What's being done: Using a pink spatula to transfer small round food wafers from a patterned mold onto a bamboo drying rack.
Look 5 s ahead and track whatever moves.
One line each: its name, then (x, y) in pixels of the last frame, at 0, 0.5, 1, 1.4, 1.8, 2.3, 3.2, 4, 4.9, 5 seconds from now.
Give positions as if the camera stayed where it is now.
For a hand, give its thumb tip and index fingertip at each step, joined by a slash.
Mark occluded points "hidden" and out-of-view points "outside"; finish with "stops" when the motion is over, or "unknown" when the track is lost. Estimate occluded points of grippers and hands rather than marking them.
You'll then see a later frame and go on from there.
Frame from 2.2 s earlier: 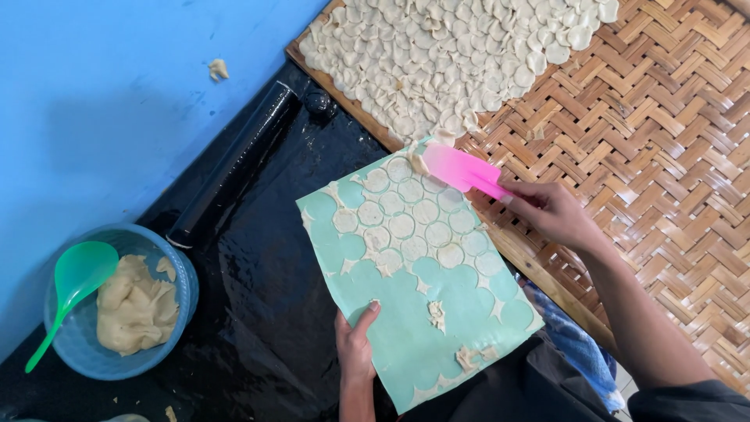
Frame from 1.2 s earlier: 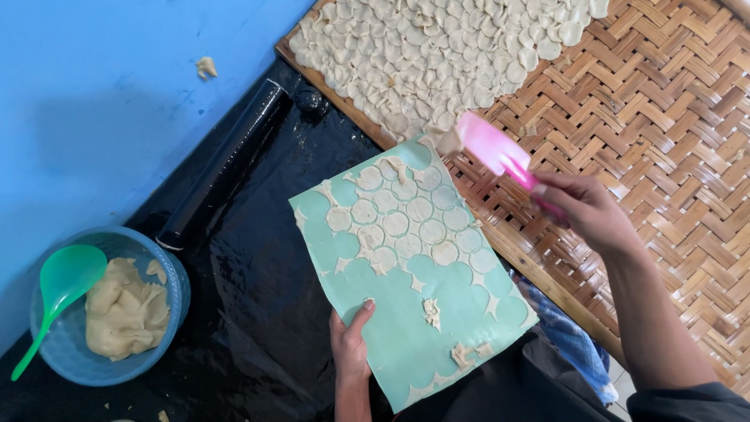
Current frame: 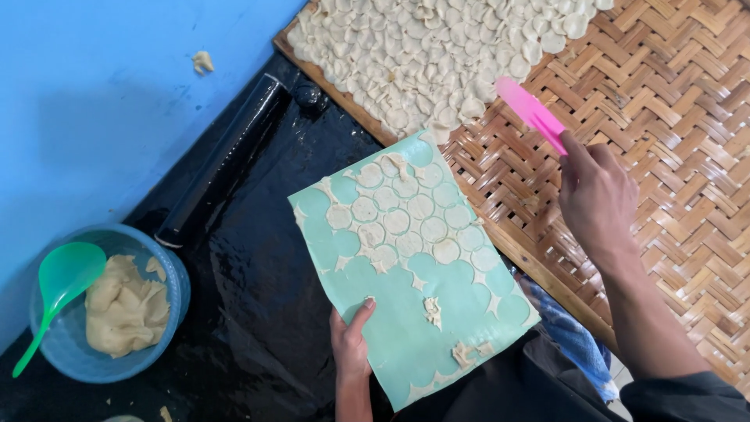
pink spatula: (534, 116) (400, 204) (388, 200) (388, 211) (478, 147) (539, 124) (466, 166) (453, 169) (507, 146) (534, 127)
mint green mold sheet: (414, 268) (413, 260) (414, 261) (415, 261) (411, 268) (432, 266) stops
small stack of dough wafers: hidden (342, 210) (342, 211) (340, 224) (431, 133) (490, 102) (492, 104) (492, 104) hidden hidden
small stack of dough wafers: hidden hidden hidden hidden hidden hidden (404, 164) (401, 165) (457, 123) (486, 103)
left hand: (371, 300)/(363, 278) (373, 297)/(367, 276) (373, 297)/(369, 276) (373, 297)/(367, 275) (371, 304)/(367, 283) (386, 295)/(383, 274) (389, 285)/(383, 263) stops
right hand: (565, 163)/(560, 141) (442, 235)/(432, 209) (432, 217)/(420, 199) (437, 223)/(421, 207) (511, 192)/(500, 180) (560, 158)/(561, 145) (502, 205)/(499, 183) (492, 199)/(484, 176) (541, 192)/(527, 175) (563, 180)/(556, 160)

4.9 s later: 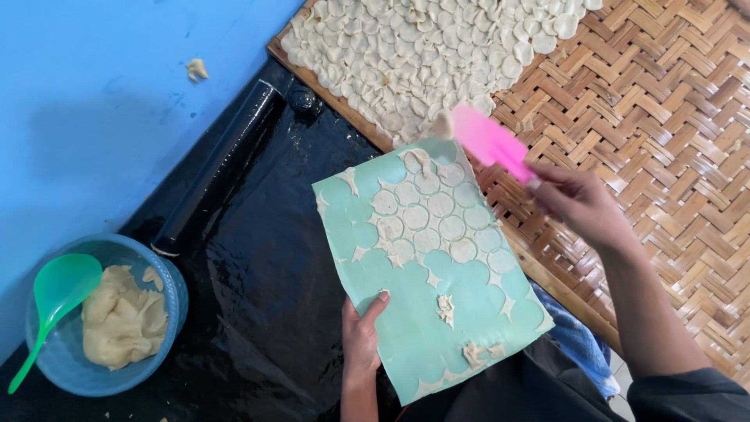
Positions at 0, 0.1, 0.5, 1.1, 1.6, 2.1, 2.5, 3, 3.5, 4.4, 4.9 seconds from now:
pink spatula: (495, 145) (521, 126) (542, 114) (554, 113) (547, 107) (467, 158) (438, 194) (431, 186) (429, 190) (545, 107) (549, 104)
small stack of dough wafers: (444, 125) (472, 104) (493, 91) (503, 93) hidden hidden hidden hidden hidden hidden hidden
small stack of dough wafers: hidden hidden hidden hidden hidden (383, 200) (383, 200) (383, 200) (383, 200) (500, 89) (501, 89)
right hand: (530, 190)/(516, 173) (551, 177)/(544, 158) (570, 154)/(569, 141) (579, 152)/(579, 131) (570, 150)/(572, 134) (507, 195)/(503, 172) (480, 222)/(474, 201) (476, 209)/(468, 189) (475, 210)/(465, 192) (570, 146)/(570, 135) (569, 145)/(573, 131)

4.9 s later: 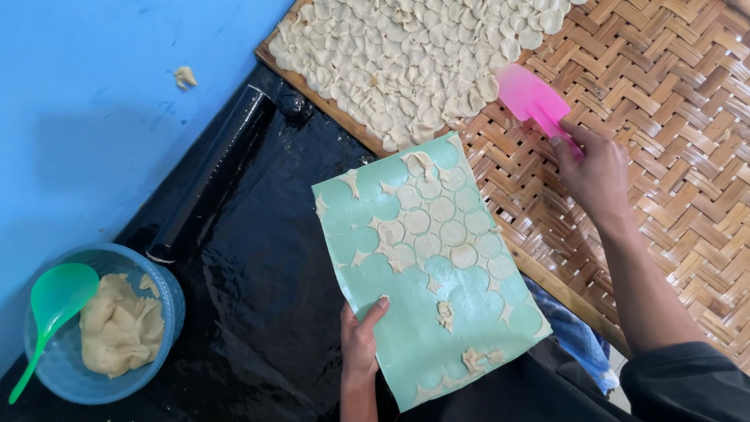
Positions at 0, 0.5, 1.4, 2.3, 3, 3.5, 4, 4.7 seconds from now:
pink spatula: (537, 103) (539, 105) (420, 203) (413, 183) (430, 209) (421, 210) (412, 227) (432, 210)
mint green mold sheet: (429, 268) (416, 257) (414, 249) stops
left hand: (384, 299)/(378, 276) (375, 292)/(371, 270) (371, 284)/(363, 261) stops
right hand: (558, 144)/(562, 130) (568, 151)/(570, 126) (463, 230)/(453, 208) (458, 214)/(450, 193) (474, 238)/(468, 217) (472, 234)/(463, 214) (467, 253)/(449, 227) (474, 236)/(468, 214)

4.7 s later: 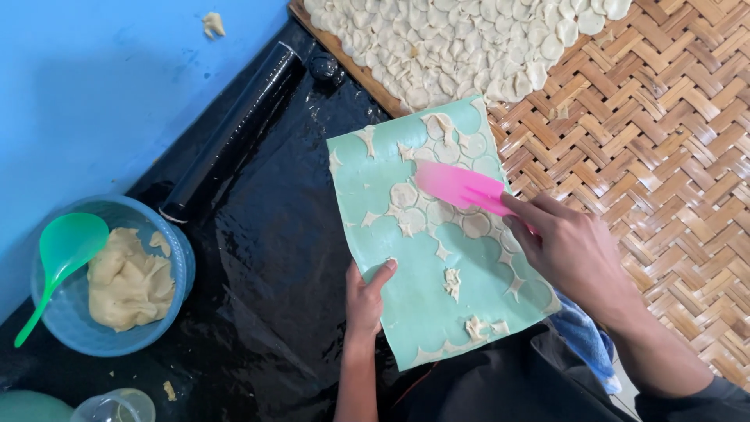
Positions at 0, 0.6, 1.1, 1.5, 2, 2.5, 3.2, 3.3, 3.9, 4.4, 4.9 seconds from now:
pink spatula: (465, 190) (455, 190) (449, 192) (531, 132) (590, 98) (615, 96) (480, 202) (475, 208) (466, 218) (479, 217) (477, 212)
small stack of dough wafers: (403, 195) (403, 194) (398, 188) (483, 107) (546, 71) (554, 78) hidden hidden hidden hidden hidden
left hand: (392, 262)/(387, 239) (392, 262)/(387, 238) (393, 260)/(385, 235) (390, 264)/(387, 239) (402, 266)/(401, 244) (402, 262)/(402, 239) (399, 251)/(396, 229) stops
right hand: (507, 221)/(503, 198) (500, 212)/(493, 196) (500, 216)/(484, 201) (558, 184)/(551, 168) (610, 140)/(612, 131) (636, 149)/(637, 125) (526, 236)/(519, 216) (518, 242)/(512, 220) (512, 250)/(505, 230) (524, 257)/(511, 234) (518, 242)/(513, 222)

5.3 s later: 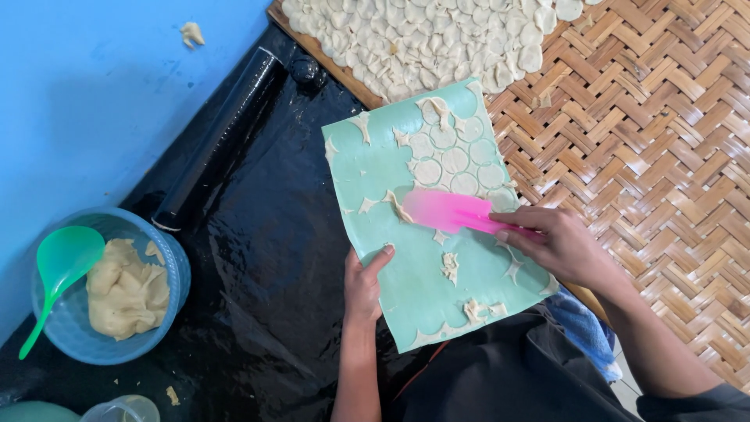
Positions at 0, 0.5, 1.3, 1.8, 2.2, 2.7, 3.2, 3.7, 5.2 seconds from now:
pink spatula: (454, 212) (451, 219) (456, 230) (482, 197) (588, 86) (598, 74) (560, 106) (427, 224) (526, 144)
small stack of dough wafers: (402, 210) (403, 221) (404, 236) (428, 186) (537, 60) (550, 45) hidden hidden hidden
left hand: (390, 247)/(385, 225) (387, 246)/(384, 225) (383, 234)/(389, 228) (384, 236)/(388, 226) (387, 248)/(388, 230) (388, 249)/(388, 231) (385, 240)/(381, 222) (380, 234)/(382, 220) (371, 242)/(375, 223)
right hand: (503, 237)/(493, 219) (508, 241)/(494, 227) (508, 244)/(501, 229) (539, 232)/(520, 217) (610, 133)/(612, 121) (616, 119)/(623, 105) (586, 161)/(584, 136) (475, 248)/(462, 228) (555, 192)/(559, 172)

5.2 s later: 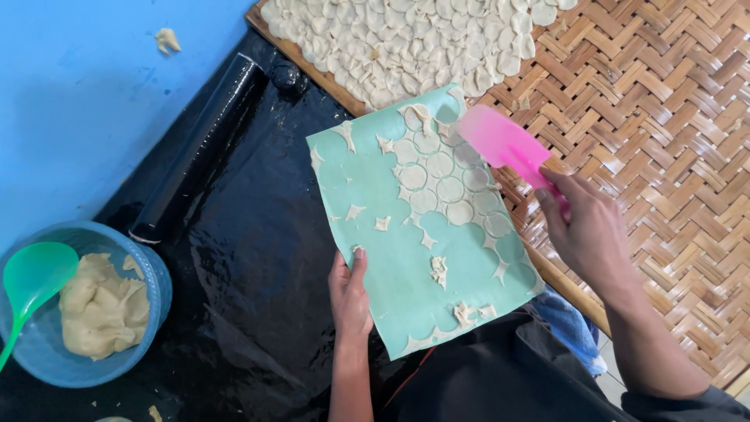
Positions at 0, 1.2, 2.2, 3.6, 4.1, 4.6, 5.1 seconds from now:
pink spatula: (510, 148) (394, 84) (401, 73) (448, 63) (443, 93) (457, 89) (445, 119)
right hand: (539, 195)/(543, 174) (434, 124)/(436, 109) (440, 116)/(444, 99) (472, 110)/(475, 102) (490, 123)/(481, 110) (499, 127)/(494, 112) (489, 147)/(478, 124)

